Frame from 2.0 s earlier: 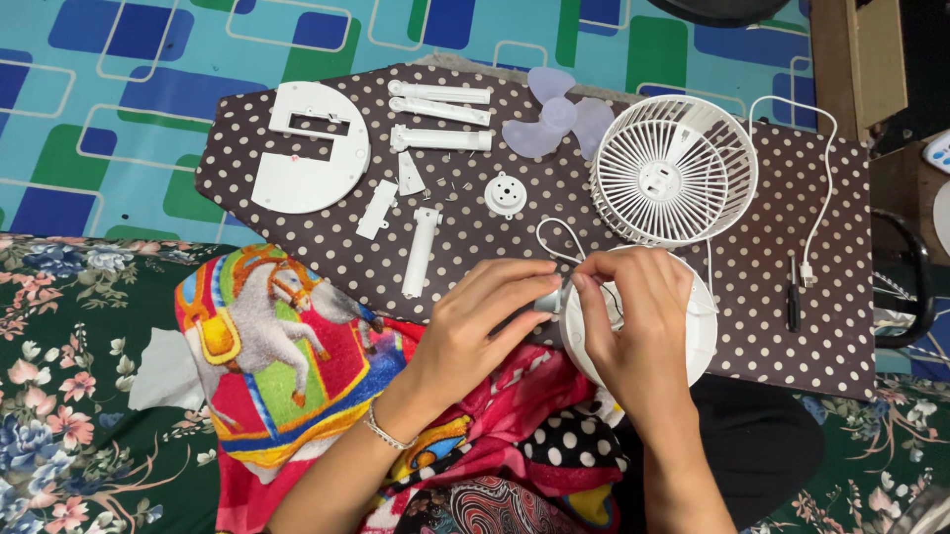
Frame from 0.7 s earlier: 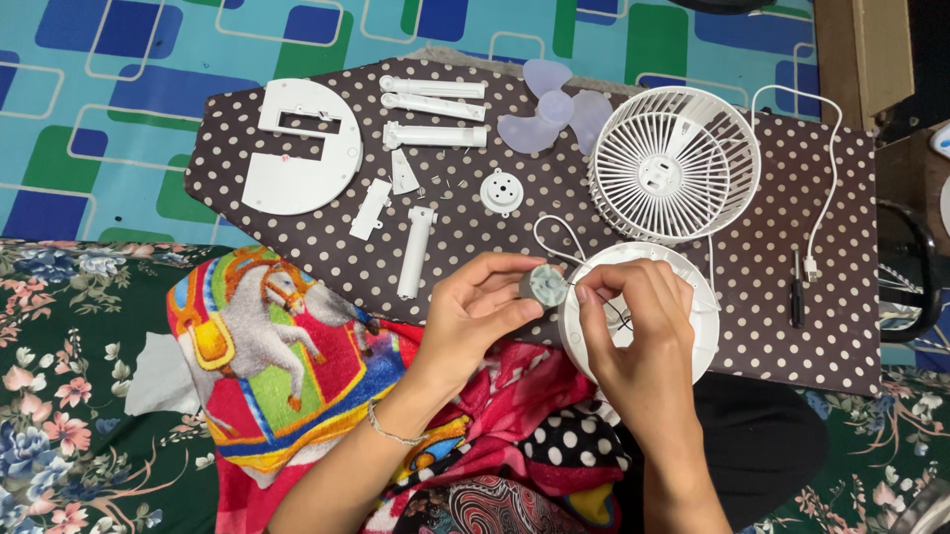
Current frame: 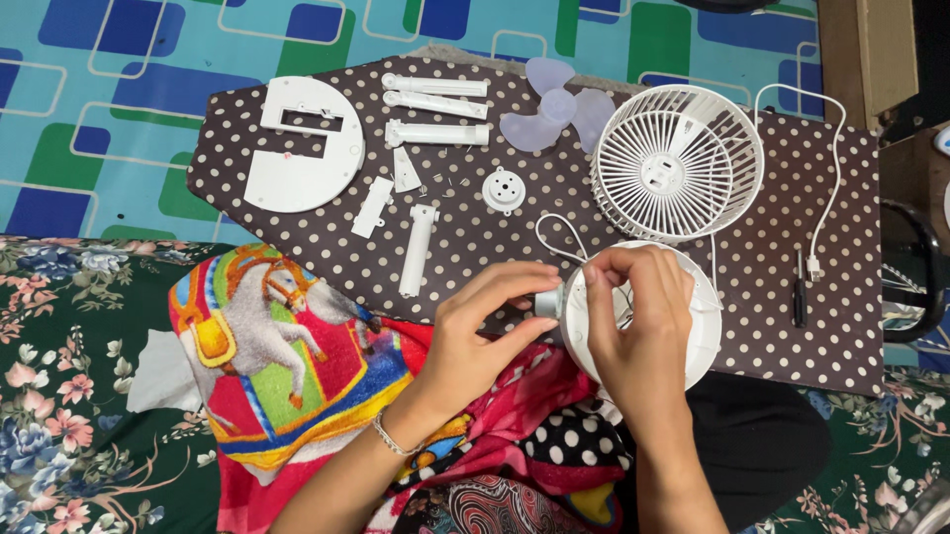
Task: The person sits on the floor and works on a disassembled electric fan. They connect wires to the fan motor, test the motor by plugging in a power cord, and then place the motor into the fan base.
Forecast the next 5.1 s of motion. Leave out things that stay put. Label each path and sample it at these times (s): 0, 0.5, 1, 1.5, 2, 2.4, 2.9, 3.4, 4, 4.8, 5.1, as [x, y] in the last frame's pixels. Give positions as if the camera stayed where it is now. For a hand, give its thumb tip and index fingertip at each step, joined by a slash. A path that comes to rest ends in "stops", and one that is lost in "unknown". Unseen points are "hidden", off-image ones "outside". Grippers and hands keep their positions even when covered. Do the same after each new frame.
small round metal fan motor: [548, 304] [454, 246] [537, 212] [630, 172] [579, 170] hidden hidden hidden [607, 242] [550, 261] [516, 256]
thin red and black wires: [625, 303] [654, 308] [652, 326] [661, 314] [664, 301] [672, 308] [671, 318] [679, 280] [659, 243] [667, 299] [667, 299]
white USB power cord: [714, 258] [714, 258] [695, 286] [781, 211] [738, 217] [701, 240] [722, 253] [705, 248] [697, 254] [706, 272] [701, 258]
left hand: [548, 321]/[548, 284] [480, 253]/[483, 230] [598, 259]/[594, 253] [662, 181]/[659, 173] [610, 173]/[606, 165] [602, 209]/[605, 190] [650, 303]/[640, 276] [644, 270]/[641, 230] [644, 253]/[644, 232] [582, 270]/[573, 258] [550, 259]/[545, 240]
right hand: [590, 272]/[598, 269] [691, 377]/[675, 355] [714, 299]/[721, 285] [704, 304]/[694, 279] [697, 297]/[700, 287] [764, 285]/[771, 261] [713, 310]/[718, 301] [737, 310]/[737, 299] [802, 261]/[783, 231] [774, 273]/[758, 295] [740, 316]/[747, 381]

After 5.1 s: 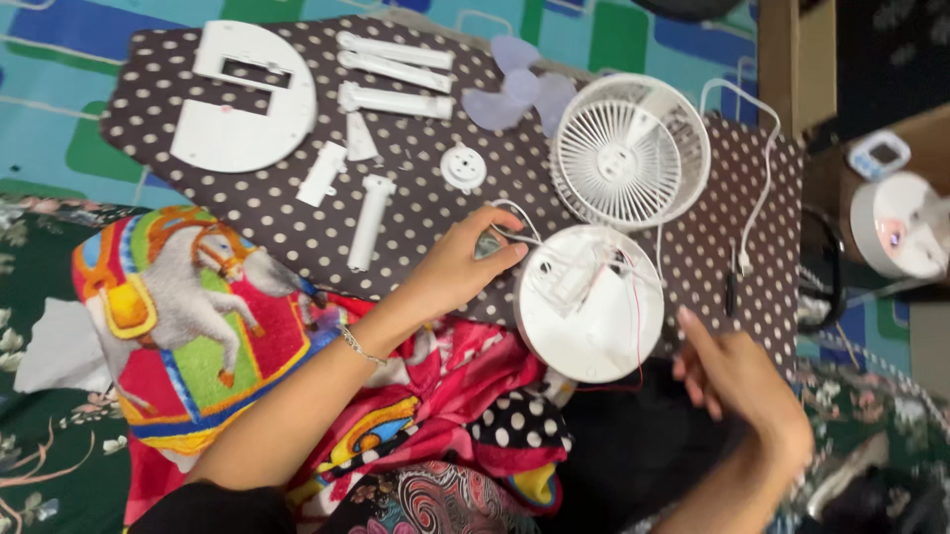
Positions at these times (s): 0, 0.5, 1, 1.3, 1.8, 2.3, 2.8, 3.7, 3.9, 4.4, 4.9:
small round metal fan motor: [487, 245] [442, 216] [402, 218] [385, 212] [444, 248] [426, 262] [442, 312] [464, 285] [482, 283] [481, 278] [476, 272]
round white plastic motor cover: [463, 168] [463, 168] [471, 180] [493, 184] [514, 234] [522, 253] [513, 264] [505, 263] [520, 261] [499, 266] [496, 259]
left hand: [521, 250]/[516, 231] [421, 203]/[452, 187] [392, 215]/[409, 201] [359, 206]/[395, 180] [452, 271]/[440, 223] [431, 285]/[419, 228] [468, 324]/[435, 275] [461, 310]/[454, 271] [473, 309]/[480, 275] [448, 298]/[446, 237] [463, 294]/[465, 246]
right hand: [690, 319]/[690, 379] [484, 234]/[491, 183] [455, 197]/[440, 162] [483, 189]/[479, 153] [495, 269]/[506, 212] [530, 295]/[527, 234] [521, 306]/[527, 238] [494, 307]/[503, 249] [510, 298]/[506, 257] [501, 297]/[501, 257] [492, 289]/[500, 249]

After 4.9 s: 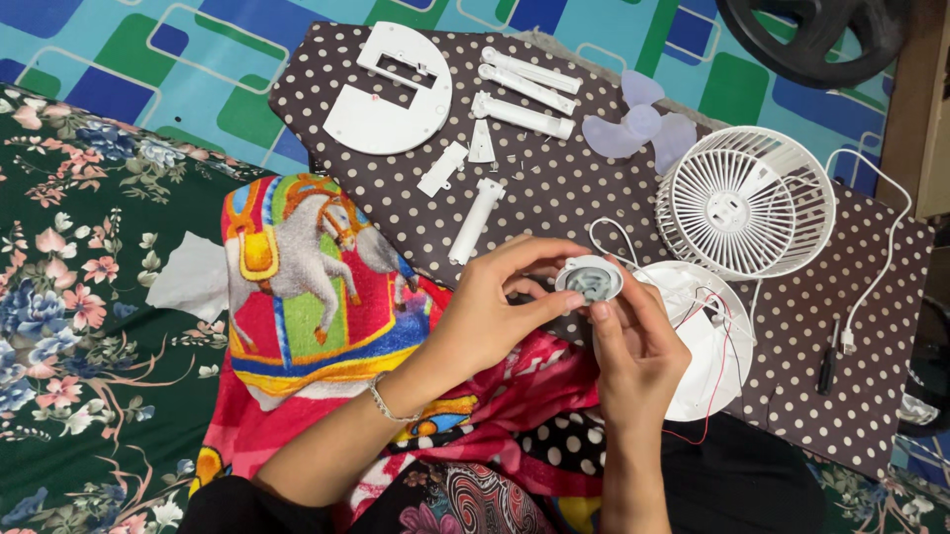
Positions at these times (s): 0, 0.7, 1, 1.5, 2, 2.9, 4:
left hand: [576, 300]/[586, 255] [575, 292]/[581, 261] [586, 296]/[589, 267] [573, 283]/[588, 249] [571, 289]/[583, 246] [573, 285]/[588, 249] [569, 274]/[586, 243]
right hand: [597, 302]/[611, 264] [596, 304]/[604, 268] [609, 307]/[615, 281] [595, 307]/[622, 264] [587, 304]/[608, 272] [589, 287]/[629, 268] [586, 285]/[625, 257]

